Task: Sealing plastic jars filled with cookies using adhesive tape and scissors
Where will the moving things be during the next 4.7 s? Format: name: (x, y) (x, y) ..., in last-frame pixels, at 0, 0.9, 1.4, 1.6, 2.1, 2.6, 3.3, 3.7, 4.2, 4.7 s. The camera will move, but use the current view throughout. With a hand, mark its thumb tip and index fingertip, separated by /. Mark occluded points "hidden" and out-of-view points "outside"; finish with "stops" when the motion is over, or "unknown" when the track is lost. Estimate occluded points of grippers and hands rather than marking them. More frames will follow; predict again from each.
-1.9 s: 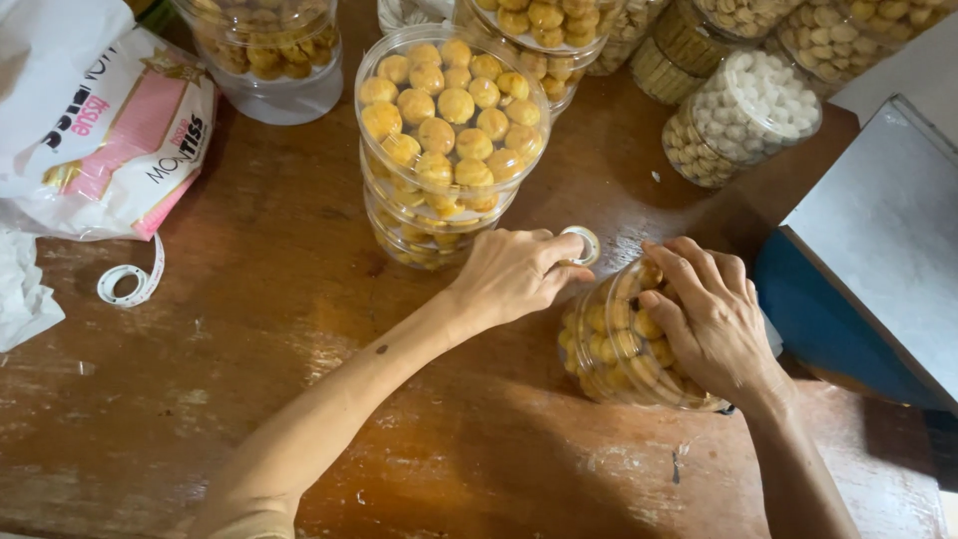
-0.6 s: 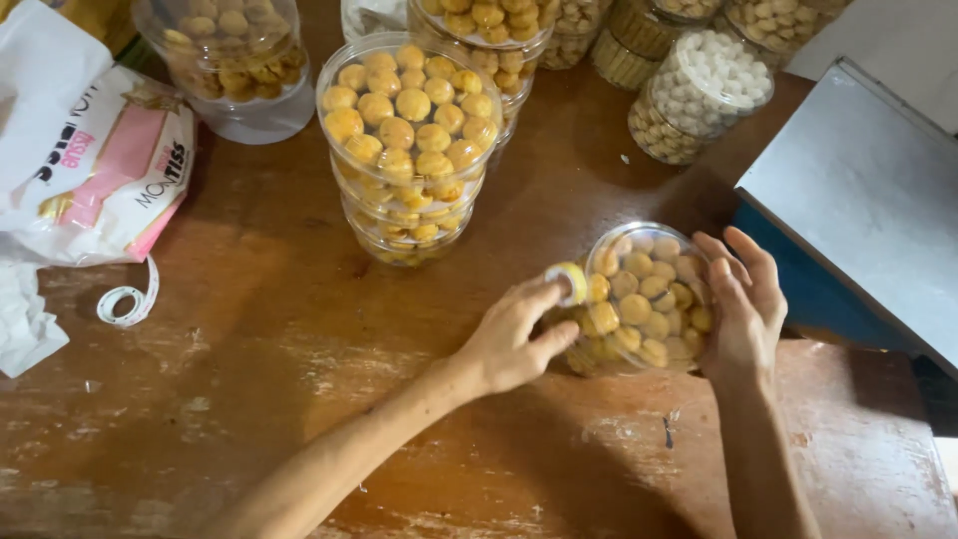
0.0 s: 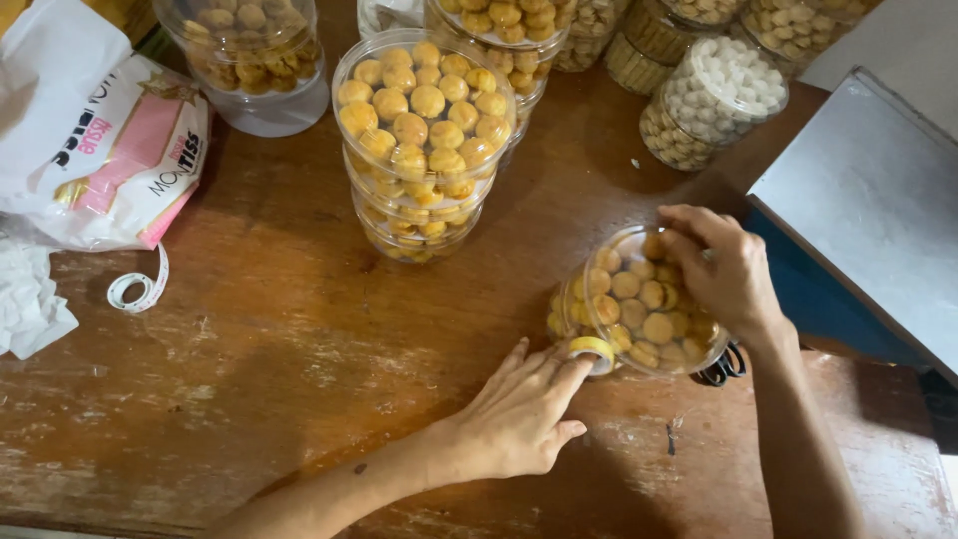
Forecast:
small roll of adhesive tape: (590, 355) (537, 262) (563, 239) (573, 237) (577, 245) (576, 300) (542, 268) (549, 230) (567, 235) (587, 226)
clear jar of round golden cookies: (650, 304) (632, 310) (629, 309) (632, 309) (640, 304) (652, 306) (632, 309) (631, 308) (640, 300) (657, 304)
left hand: (577, 432)/(589, 358) (541, 291)/(531, 269) (572, 268)/(565, 242) (574, 265)/(579, 239) (585, 272)/(583, 250) (577, 354)/(583, 322) (537, 295)/(535, 280) (570, 262)/(544, 240) (586, 259)/(568, 250) (612, 283)/(597, 232)
right hand: (671, 237)/(664, 214) (622, 267)/(620, 223) (620, 265)/(619, 222) (620, 267)/(620, 223) (658, 275)/(677, 212) (728, 262)/(733, 232) (624, 267)/(624, 223) (633, 259)/(624, 225) (659, 255)/(647, 221) (722, 383)/(718, 348)

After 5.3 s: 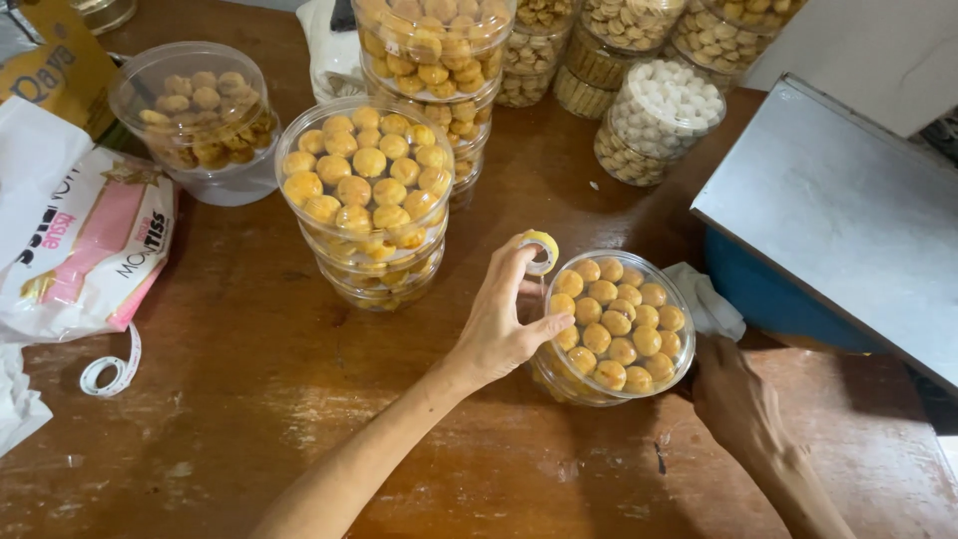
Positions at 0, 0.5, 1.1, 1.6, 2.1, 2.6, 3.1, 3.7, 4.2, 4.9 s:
small roll of adhesive tape: (539, 252) (543, 255) (537, 236) (504, 239) (500, 232) (502, 237) (504, 233) (494, 235) (496, 246) (495, 250)
black-handled scissors: (698, 374) (739, 384) (618, 317) (728, 381) (708, 392) (714, 402) stops
left hand: (572, 320)/(548, 249) (570, 325)/(554, 259) (571, 326)/(554, 252) (533, 301)/(518, 224) (543, 291)/(512, 219) (546, 292)/(516, 225) (546, 288)/(518, 223) (532, 285)/(508, 224) (536, 290)/(520, 243) (541, 302)/(519, 244)
right hand: (698, 379)/(697, 340) (726, 421)/(724, 348) (650, 339)/(595, 303) (716, 405)/(726, 353) (706, 404)/(702, 369) (707, 355)/(712, 301) (689, 339)/(685, 293) (659, 317)/(649, 290) (535, 290)/(557, 293) (535, 289)/(550, 284)

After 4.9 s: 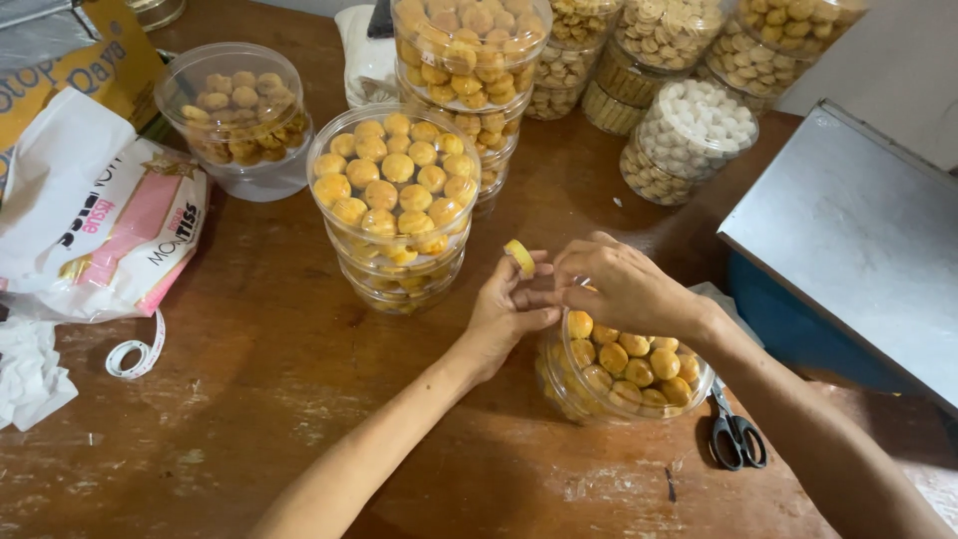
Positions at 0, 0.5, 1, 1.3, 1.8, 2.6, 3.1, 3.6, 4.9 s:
small roll of adhesive tape: (518, 259) (521, 255) (524, 257) (522, 254) (536, 252) (550, 242) (604, 270) (412, 106) (212, 87)
clear jar of round golden cookies: (632, 350) (631, 351) (632, 352) (632, 354) (631, 345) (629, 349) (648, 355) (522, 224) (408, 140)
left hand: (561, 314)/(542, 254) (560, 309)/(543, 253) (561, 305)/(545, 258) (562, 308)/(542, 257) (567, 309)/(555, 260) (567, 264)/(566, 247) (627, 311)/(611, 277) (508, 176)/(477, 107) (321, 175)/(301, 122)
right hand: (557, 301)/(572, 296) (556, 297)/(556, 295) (558, 307)/(568, 306) (558, 303)/(561, 297) (681, 323)/(686, 272) (722, 324)/(693, 290) (721, 338)/(698, 300) (630, 161)/(610, 119) (552, 152)/(556, 119)

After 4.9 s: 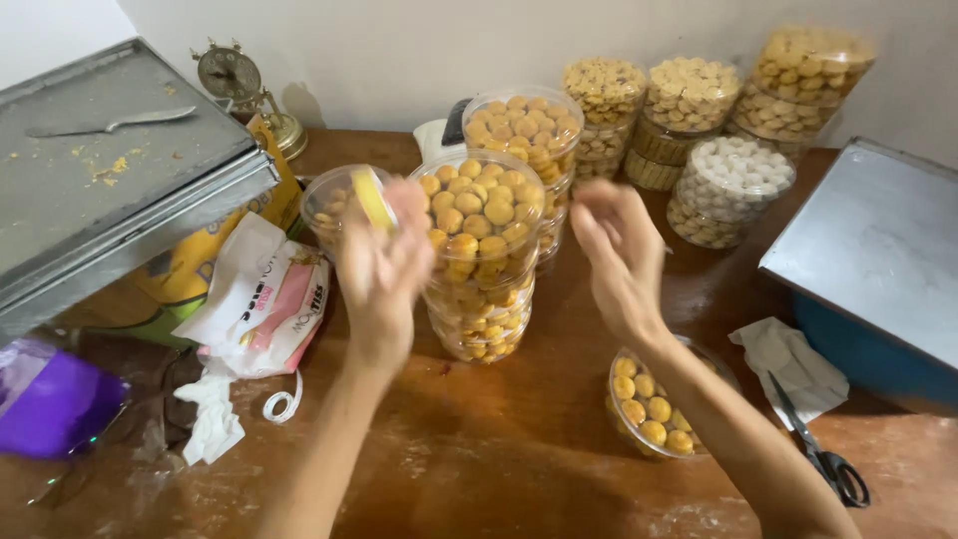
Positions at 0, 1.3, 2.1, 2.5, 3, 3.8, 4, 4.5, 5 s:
small roll of adhesive tape: (373, 199) (619, 368) (623, 366) (626, 369) (625, 372) (627, 376) (625, 369) stops
left hand: (431, 241)/(416, 211) (609, 391)/(620, 365) (632, 393)/(619, 367) (637, 395)/(621, 364) (620, 395)/(618, 372) (622, 392)/(620, 373) (622, 386)/(618, 369) (630, 379)/(622, 368) (632, 376)/(629, 373)
right hand: (578, 210)/(580, 187) (644, 369)/(640, 368) (653, 375)/(651, 357) (658, 371)/(655, 376) (656, 379)/(655, 378) (653, 379)/(650, 378) (650, 376)/(643, 364) (644, 379)/(646, 360) (651, 381)/(654, 381)

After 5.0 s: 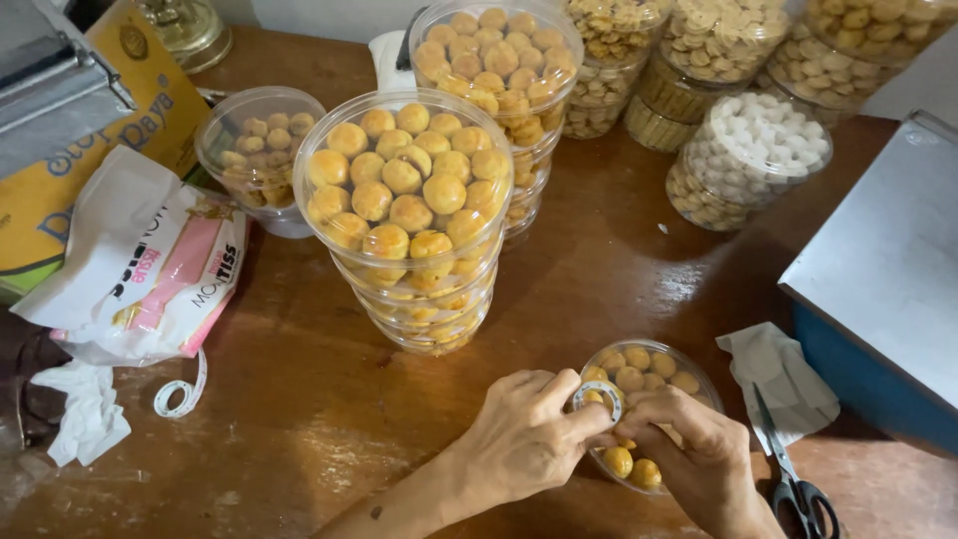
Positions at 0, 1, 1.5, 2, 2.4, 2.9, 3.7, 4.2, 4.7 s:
small roll of adhesive tape: (597, 404) (605, 413) (538, 450) (563, 446) (563, 447) (563, 448) (567, 453) (626, 477) (547, 389)
clear jar of round golden cookies: (647, 415) (647, 415) (647, 415) (641, 402) (640, 403) (638, 404) (642, 406) (656, 387) (660, 388)
left hand: (600, 421)/(597, 418) (630, 445)/(591, 418) (554, 477)/(528, 461) (579, 461)/(609, 419) (581, 451)/(606, 418) (581, 452)/(607, 421) (590, 464)/(604, 437) (632, 498)/(645, 449) (556, 414)/(543, 395)
right hand: (623, 424)/(627, 426) (645, 415)/(645, 419) (657, 517)/(654, 531) (671, 504)/(667, 518) (672, 495)/(671, 504) (679, 489)/(686, 496) (721, 461)/(726, 411) (626, 349)/(632, 311) (625, 346)/(635, 314)

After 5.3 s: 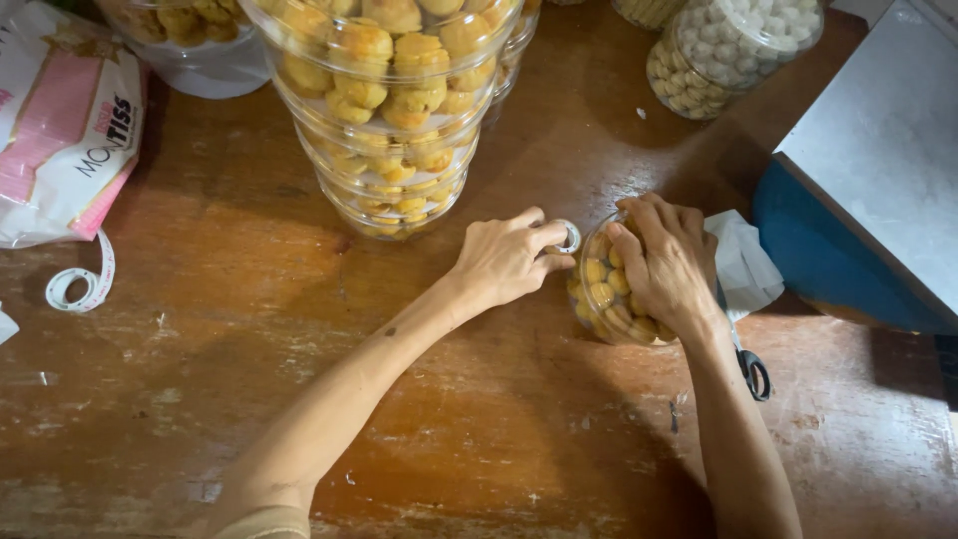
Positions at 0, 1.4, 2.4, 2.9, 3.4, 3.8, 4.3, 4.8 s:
small roll of adhesive tape: (563, 237) (562, 240) (576, 245) (563, 301) (547, 241) (558, 210) (565, 217) (581, 321)
clear jar of round golden cookies: (630, 280) (636, 300) (646, 298) (633, 267) (634, 265) (630, 264) stops
left hand: (575, 261)/(557, 245) (570, 263)/(553, 254) (583, 269)/(578, 249) (567, 342)/(559, 324) (539, 260)/(544, 244) (565, 232)/(556, 220) (578, 239)/(569, 228) (588, 339)/(571, 345)
right hand: (611, 233)/(623, 206) (615, 250)/(621, 217) (698, 293)/(709, 263) (649, 209)/(657, 186) (606, 214)/(616, 190) (610, 213)/(616, 186) (600, 218)/(607, 194) (605, 224)/(622, 183)

